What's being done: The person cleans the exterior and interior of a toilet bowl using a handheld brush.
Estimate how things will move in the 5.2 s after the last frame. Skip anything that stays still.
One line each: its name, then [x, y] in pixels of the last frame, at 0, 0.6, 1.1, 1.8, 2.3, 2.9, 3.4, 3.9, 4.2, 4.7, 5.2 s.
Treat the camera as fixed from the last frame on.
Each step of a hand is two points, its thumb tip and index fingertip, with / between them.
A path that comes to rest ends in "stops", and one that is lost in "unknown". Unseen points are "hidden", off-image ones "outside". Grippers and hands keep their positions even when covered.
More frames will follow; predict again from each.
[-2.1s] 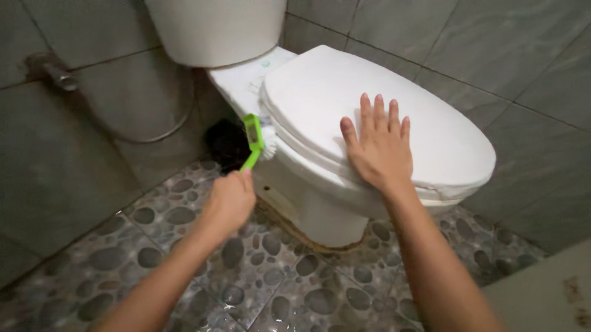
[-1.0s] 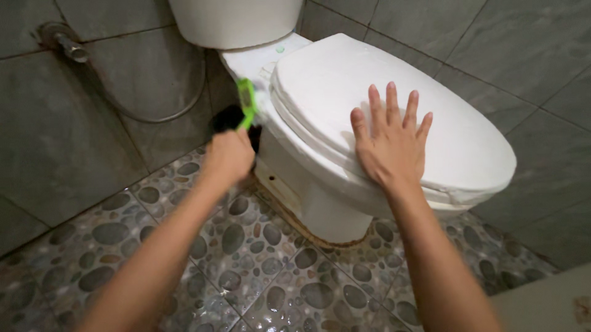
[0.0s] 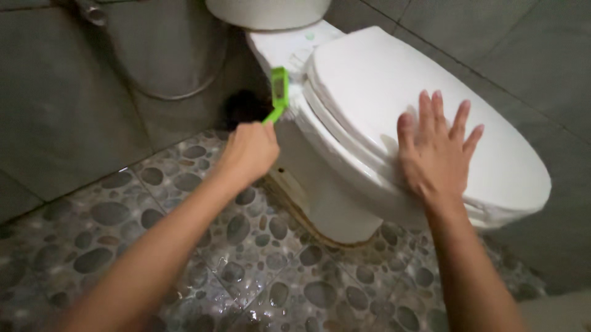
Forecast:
green scrub brush with white bristles: [280, 107] [257, 78] [252, 88] [265, 78] [284, 80] [287, 75] [272, 69] [277, 90] [283, 115] [259, 58] [279, 118]
left hand: [267, 124]/[260, 142] [253, 101]/[257, 110] [247, 106]/[246, 129] [258, 91]/[250, 107] [278, 94]/[271, 108] [281, 92]/[273, 105] [266, 81]/[256, 99] [269, 102]/[261, 121] [274, 128]/[263, 149] [256, 75]/[254, 85] [271, 134]/[260, 157]
right hand: [402, 117]/[427, 93] [405, 109]/[420, 91] [408, 111]/[419, 88] [402, 127]/[427, 109] [412, 128]/[439, 112] [412, 128]/[440, 114] [407, 125]/[431, 112] [411, 127]/[431, 114] [410, 125]/[429, 113] stops

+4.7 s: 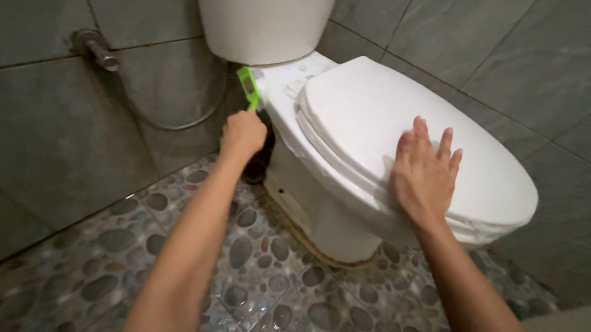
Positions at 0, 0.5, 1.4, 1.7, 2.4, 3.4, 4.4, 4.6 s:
green scrub brush with white bristles: [253, 99] [285, 151] [320, 189] [336, 206] [304, 175] [332, 156] [384, 206] [405, 216]
left hand: [254, 115]/[253, 123] [281, 167]/[275, 190] [315, 209]/[309, 218] [334, 229]/[325, 239] [292, 200]/[271, 180] [287, 164]/[277, 156] [352, 203]/[312, 202] [376, 214]/[337, 209]
right hand: [406, 136]/[420, 121] [404, 138]/[419, 121] [431, 151]/[434, 127] [456, 199]/[465, 165] [510, 215]/[519, 182] [503, 220]/[512, 187] [495, 216]/[504, 186] [500, 217]/[508, 187]

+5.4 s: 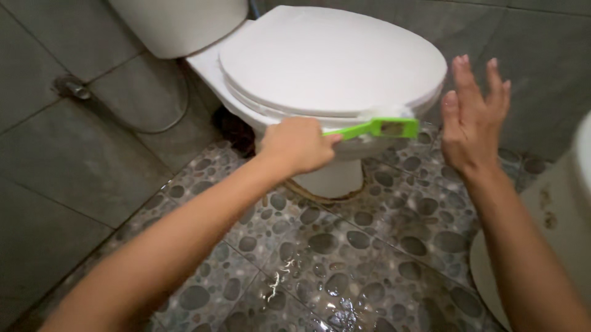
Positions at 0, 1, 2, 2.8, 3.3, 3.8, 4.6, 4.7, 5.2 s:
green scrub brush with white bristles: [364, 128] [293, 133] [275, 136] [379, 129] [316, 143] [283, 139] [347, 145] [321, 148] [277, 142]
left hand: [338, 142]/[309, 149] [270, 145]/[241, 154] [252, 150]/[232, 161] [357, 138]/[324, 145] [293, 153]/[261, 162] [260, 150]/[238, 160] [323, 156]/[292, 166] [295, 159]/[270, 173] [255, 154]/[230, 167]
right hand: [449, 95]/[456, 61] [448, 95]/[451, 65] [452, 99]/[450, 70] [454, 103]/[451, 74] [441, 109]/[440, 79] [442, 106]/[442, 77] [451, 115]/[447, 84] [452, 118]/[448, 84] [438, 114]/[437, 85]

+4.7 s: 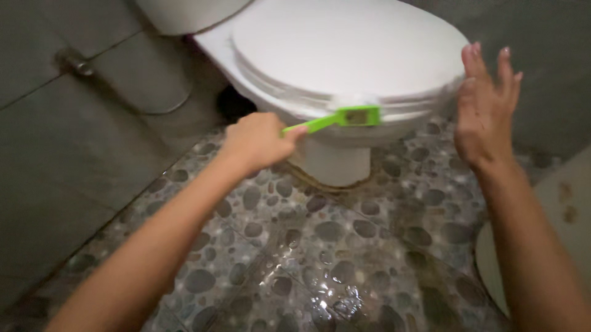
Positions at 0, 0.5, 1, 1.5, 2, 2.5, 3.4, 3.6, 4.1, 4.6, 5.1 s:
green scrub brush with white bristles: [330, 120] [284, 114] [403, 94] [314, 123] [285, 110] [402, 102] [248, 109] [261, 120] [380, 109] [282, 111] [336, 121]
left hand: [303, 131]/[277, 147] [262, 126]/[237, 140] [382, 107]/[351, 111] [294, 133]/[265, 144] [265, 122]/[241, 135] [388, 112]/[362, 118] [231, 124]/[211, 139] [243, 136]/[221, 149] [362, 119]/[332, 129] [262, 121]/[240, 136] [315, 133]/[292, 153]
right hand: [470, 82]/[467, 47] [455, 79]/[455, 49] [453, 79]/[456, 48] [463, 81]/[461, 53] [463, 76]/[464, 46] [480, 78]/[482, 46] [477, 77]/[476, 46] [480, 75]/[478, 45] [477, 76]/[482, 41] [479, 75]/[480, 43] [478, 92]/[492, 69]

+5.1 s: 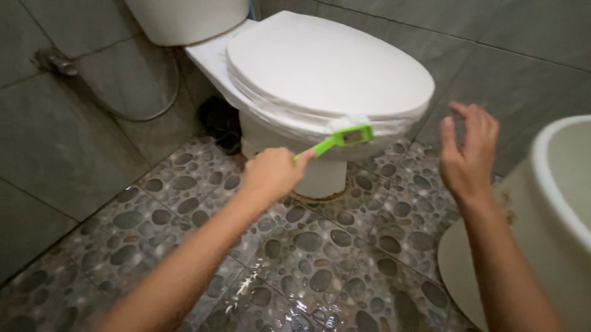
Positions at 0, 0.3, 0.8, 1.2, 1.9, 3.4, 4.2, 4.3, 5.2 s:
green scrub brush with white bristles: [329, 143] [380, 137] [409, 141] [427, 134] [427, 122] [406, 127] [400, 123] [382, 137] [403, 114]
white toilet lid: [329, 65] [329, 65] [329, 65] [329, 65] [329, 65] [315, 64] [301, 42] [302, 41] [292, 44]
left hand: [311, 153]/[286, 172] [359, 155]/[351, 174] [420, 183]/[398, 182] [361, 168]/[346, 155] [362, 134]/[354, 79] [358, 116]/[390, 82] [360, 73]/[386, 31] [361, 63]/[383, 31] [354, 79]/[378, 47]
right hand: [446, 121]/[453, 105] [400, 181]/[396, 184] [403, 164]/[391, 178] [423, 165]/[428, 180] [414, 169]/[435, 160] [388, 173]/[411, 165] [411, 164]/[415, 160] [402, 180]/[404, 175] [413, 162]/[421, 153]

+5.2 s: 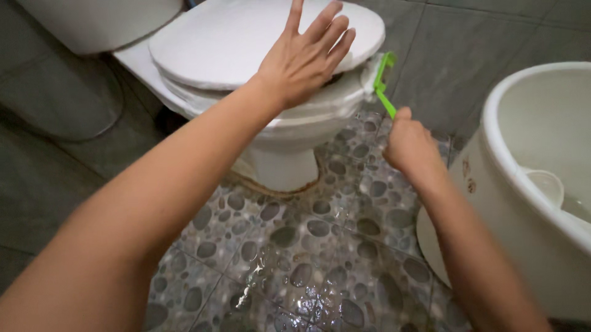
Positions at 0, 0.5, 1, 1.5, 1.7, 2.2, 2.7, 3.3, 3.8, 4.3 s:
green scrub brush with white bristles: [380, 93] [371, 110] [380, 111] [390, 90] [421, 39] outside outside outside outside outside
white toilet lid: [265, 41] [268, 42] [273, 50] [276, 24] outside outside outside outside outside outside
left hand: [329, 65]/[347, 32] [333, 64]/[354, 33] [334, 76]/[358, 49] [336, 56]/[365, 28] [334, 5]/outside outside outside outside outside outside
right hand: [395, 137]/[401, 128] [388, 157]/[392, 148] [394, 151]/[399, 145] [380, 135]/[402, 125] [395, 86]/[414, 91] outside outside outside outside outside

